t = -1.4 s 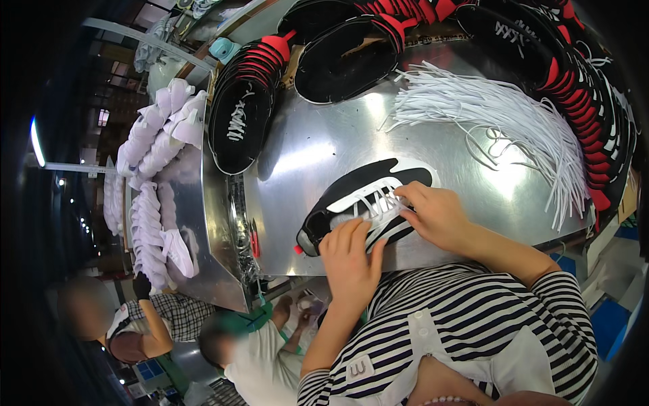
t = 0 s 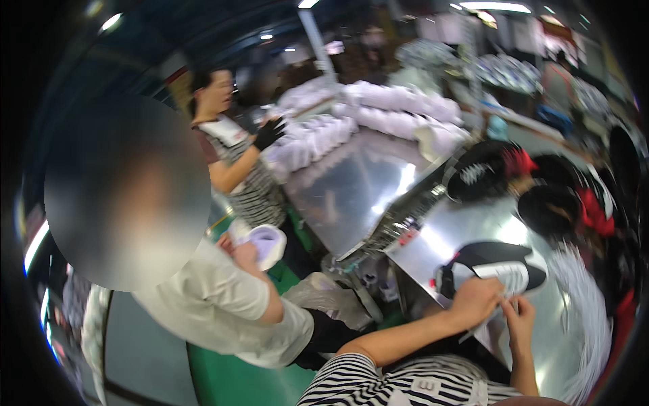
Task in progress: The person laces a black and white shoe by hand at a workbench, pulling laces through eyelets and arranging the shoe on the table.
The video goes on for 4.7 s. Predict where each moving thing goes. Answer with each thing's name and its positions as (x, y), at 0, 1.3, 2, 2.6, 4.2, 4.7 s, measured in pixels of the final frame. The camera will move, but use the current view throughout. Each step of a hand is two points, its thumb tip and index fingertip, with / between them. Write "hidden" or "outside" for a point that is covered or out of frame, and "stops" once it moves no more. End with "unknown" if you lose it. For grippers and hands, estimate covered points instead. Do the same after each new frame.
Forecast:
black and white shoe upper: (491, 274) (489, 281) (484, 283) (479, 280) (489, 283) (487, 285)
small metal lacing hook: hidden hidden hidden (516, 284) (505, 307) hidden
right hand: (502, 304)/(506, 312) (519, 288)/(522, 283) (513, 290)/(516, 285) (508, 289)/(510, 285) (503, 309)/(506, 309) (499, 305)/(504, 306)

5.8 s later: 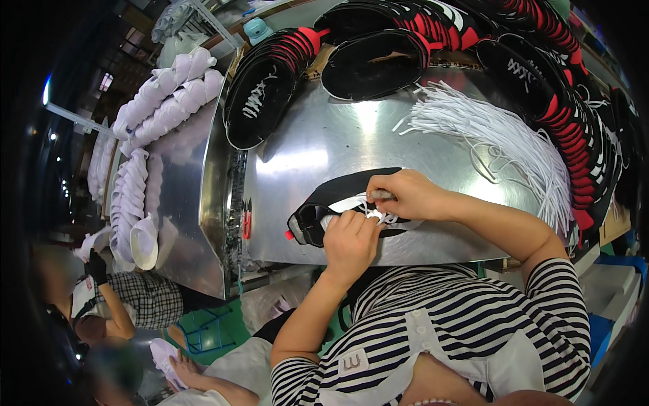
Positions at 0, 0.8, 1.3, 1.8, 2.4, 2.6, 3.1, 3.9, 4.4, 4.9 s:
black and white shoe upper: (350, 206) (349, 214) (304, 238) (343, 218) (310, 240) (344, 213) (355, 220) (361, 213) (365, 198) (362, 201)
white shoelace: (373, 209) (378, 208) (374, 214) (369, 220) (362, 235) (360, 240) (376, 221) (360, 223) (376, 195) (373, 196)
small metal lacing hook: (382, 195) (395, 181) (388, 192) (381, 202) (380, 194) (380, 192) (379, 186) hidden hidden (390, 215)
left hand: (382, 226)/(376, 221) (383, 230)/(364, 221) (360, 208)/(348, 192) (360, 215)/(345, 201) (356, 222)/(354, 201) (346, 218)/(342, 198) (359, 218)/(342, 194) (356, 221)/(342, 194) (345, 189)/(346, 180) (359, 225)/(349, 212)
right hand: (380, 209)/(372, 198) (382, 192)/(379, 181) (357, 199)/(353, 192) (376, 209)/(377, 202) (365, 212)/(363, 204) (357, 216)/(355, 204) (374, 192)/(373, 182) (366, 218)/(364, 214) (368, 249)/(362, 246) (381, 224)/(386, 216)

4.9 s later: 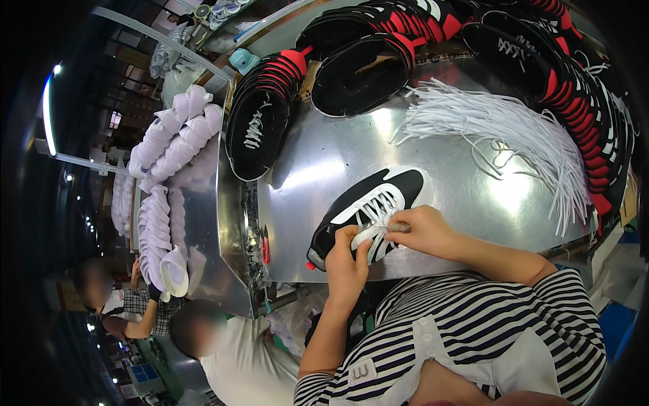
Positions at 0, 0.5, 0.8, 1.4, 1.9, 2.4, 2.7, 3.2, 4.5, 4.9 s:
black and white shoe upper: (367, 217) (365, 216) (365, 215) (368, 213) (367, 232) (361, 228) (374, 230) (369, 233) (255, 135) (255, 135)
black and white shoe upper: (362, 76) (362, 76) (362, 76) (362, 76) (362, 76) (362, 76) (362, 76) (362, 76) (358, 84) (330, 203)
white shoelace: (378, 211) (372, 208) (377, 209) (376, 207) (385, 216) (384, 216) (389, 219) (384, 218) (253, 133) (253, 133)
small metal lacing hook: (396, 227) (393, 213) (394, 230) hidden hidden hidden (388, 172) (390, 173) (407, 170) (449, 98)
left hand: (367, 241)/(355, 230) (375, 237)/(362, 227) (374, 235)/(362, 229) (383, 238)/(377, 228) (390, 236)/(384, 221) (388, 251)/(376, 244) (384, 259)/(372, 249) (353, 282)/(351, 269) (319, 109)/(307, 109) (382, 224)/(378, 210)
right hand: (388, 238)/(394, 229) (378, 219)/(382, 219) (387, 238)/(392, 226) (385, 231)/(390, 228) (391, 175)/(386, 173) (389, 174)/(385, 173) (390, 180)/(386, 174) (396, 181)/(386, 175) (395, 174)/(395, 169) (440, 98)/(439, 94)

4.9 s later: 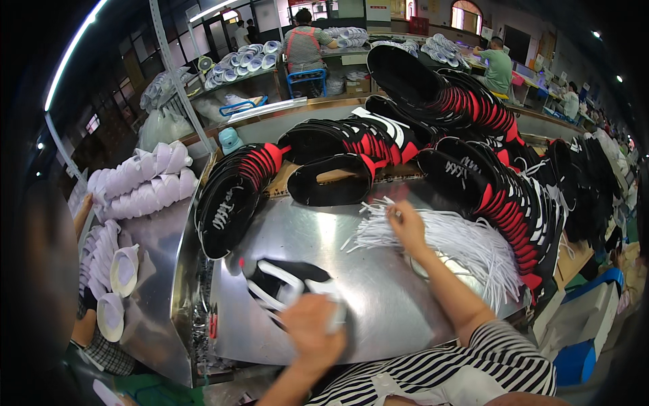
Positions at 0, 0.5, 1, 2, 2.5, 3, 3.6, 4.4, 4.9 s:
black and white shoe upper: (292, 292) (326, 294) (312, 299) (312, 302) (312, 308) (313, 315) (310, 309) (298, 323) (283, 299)
white shoelace: hidden (373, 188) (425, 311) (364, 329) (363, 337) (373, 341) (360, 338) (359, 355) (325, 315)
small metal lacing hook: (396, 214) (379, 184) (456, 283) (360, 288) (352, 298) (360, 305) (356, 287) (350, 265) (344, 319)
left hand: (333, 314)/(332, 301) (336, 314)/(333, 302) (298, 313)/(293, 304) (322, 293)/(335, 290) (329, 299)/(333, 297) (336, 309)/(338, 305) (333, 310)/(341, 307) (323, 341)/(314, 330) (305, 312)/(298, 305)
right hand: (389, 214)/(389, 210) (374, 193)/(376, 186) (446, 306)/(434, 302) (346, 294)/(345, 296) (340, 305)/(342, 306) (353, 310)/(354, 302) (361, 297)/(354, 289) (337, 277)/(338, 269) (331, 329)/(339, 333)

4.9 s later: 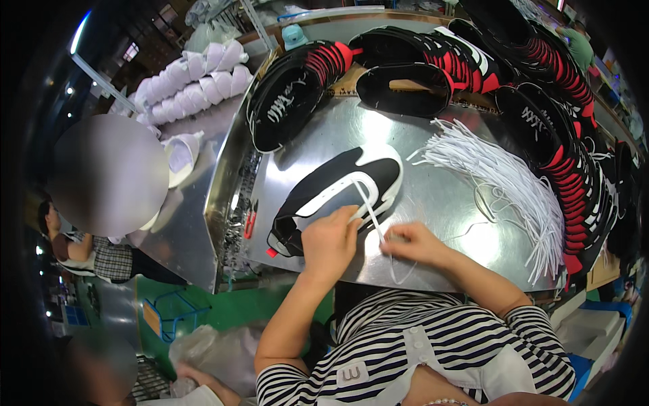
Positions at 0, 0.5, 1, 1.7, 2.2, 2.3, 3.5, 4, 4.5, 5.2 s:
black and white shoe upper: (337, 201) (342, 151) (371, 209) (375, 200) (373, 205) stops
white shoelace: (378, 228) (403, 218) (411, 214) (404, 204) (398, 195) (397, 192) (417, 230) (416, 228) (417, 233) (417, 235)
small metal lacing hook: (398, 238) (411, 211) (424, 183) hidden hidden hidden hidden hidden hidden hidden
left hand: (361, 220)/(355, 210) (357, 178)/(350, 165) (390, 222)/(385, 211) (395, 206)/(385, 206) (392, 216)/(388, 208) (398, 220)/(398, 211) (392, 226)/(391, 217) stops
right hand: (381, 246)/(387, 252) (464, 293)/(463, 288) (406, 188)/(404, 183) (414, 215)/(418, 212) (406, 219)/(411, 214) (402, 217)/(406, 210) (415, 181)/(419, 170) (423, 177)/(423, 168) (426, 182)/(425, 171) (424, 187)/(426, 174)

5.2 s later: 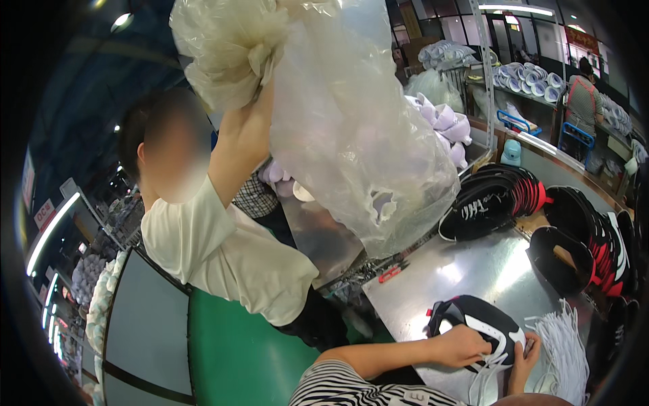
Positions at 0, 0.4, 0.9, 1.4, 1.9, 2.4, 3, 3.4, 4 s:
black and white shoe upper: (477, 331) (475, 333) (474, 336) (475, 333) (476, 329) (471, 334) (465, 343) (462, 341) (485, 332)
white shoelace: (485, 376) (488, 374) (488, 368) (486, 374) (486, 368) (479, 374) (474, 373) (466, 374) (464, 324)
left hand: (479, 358)/(483, 351) (476, 362)/(479, 355) (478, 360)/(477, 356) (479, 360)/(479, 354) (475, 336)/(476, 334) (485, 352)/(477, 356) (470, 341)/(469, 340) (469, 346)/(467, 344) (425, 264)/(420, 262)
right hand: (517, 345)/(526, 337) (514, 351)/(524, 343) (512, 358)/(524, 347) (515, 351)/(525, 341) (514, 343)/(526, 334) (510, 344)/(520, 338) (509, 341)/(516, 339) (500, 351)/(514, 338) (518, 351)/(527, 346)

